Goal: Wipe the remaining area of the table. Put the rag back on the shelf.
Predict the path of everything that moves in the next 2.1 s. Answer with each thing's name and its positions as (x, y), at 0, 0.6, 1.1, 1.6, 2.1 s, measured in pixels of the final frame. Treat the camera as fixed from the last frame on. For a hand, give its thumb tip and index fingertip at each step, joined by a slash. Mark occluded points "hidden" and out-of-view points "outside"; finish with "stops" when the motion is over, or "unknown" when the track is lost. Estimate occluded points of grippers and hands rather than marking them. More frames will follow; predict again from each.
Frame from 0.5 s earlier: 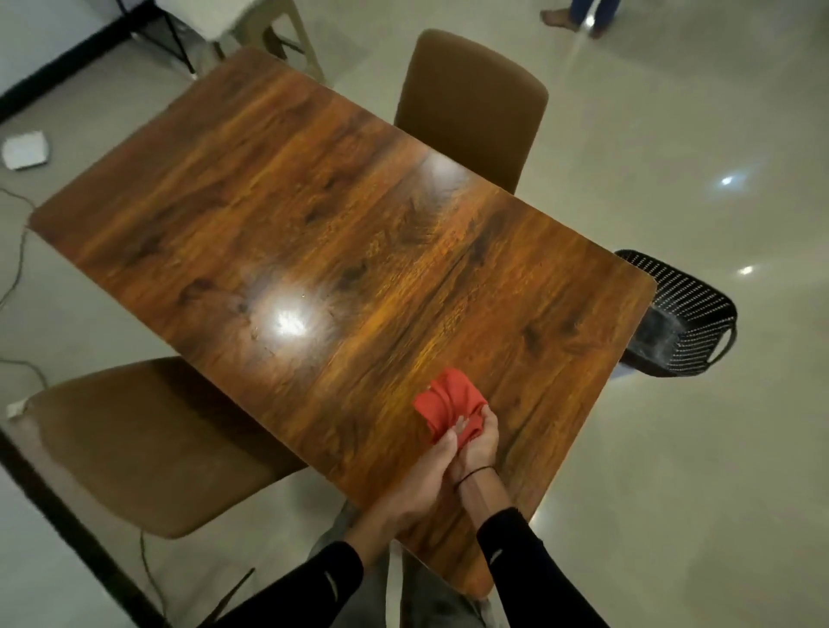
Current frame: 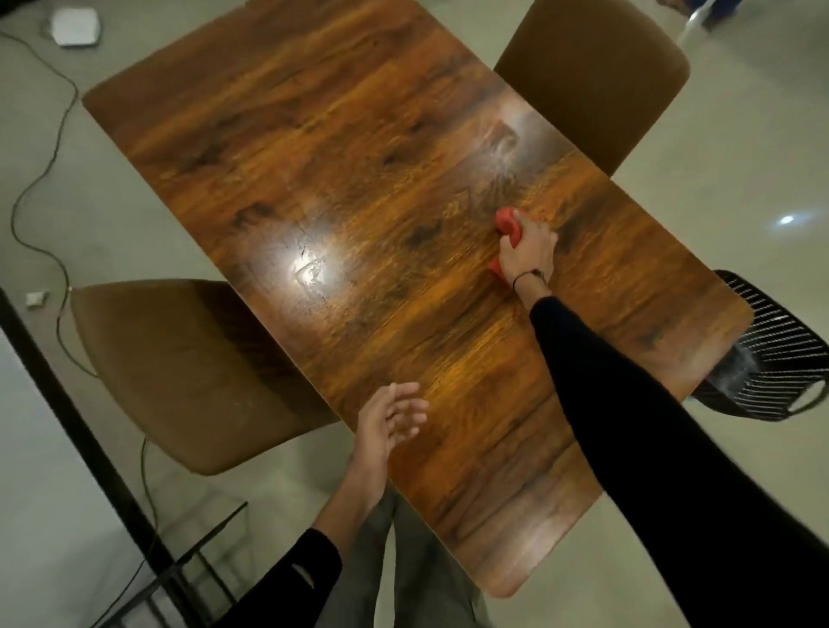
red cloth rag: (506, 237) (360, 401) (409, 522) (403, 568) outside
left hand: (391, 384)/(417, 390) (292, 363)/(331, 366) (378, 466)/(383, 451) (429, 583)/(392, 540) outside
right hand: (506, 239)/(517, 217) (365, 411)/(355, 397) (415, 504)/(402, 493) (426, 540)/(387, 548) outside

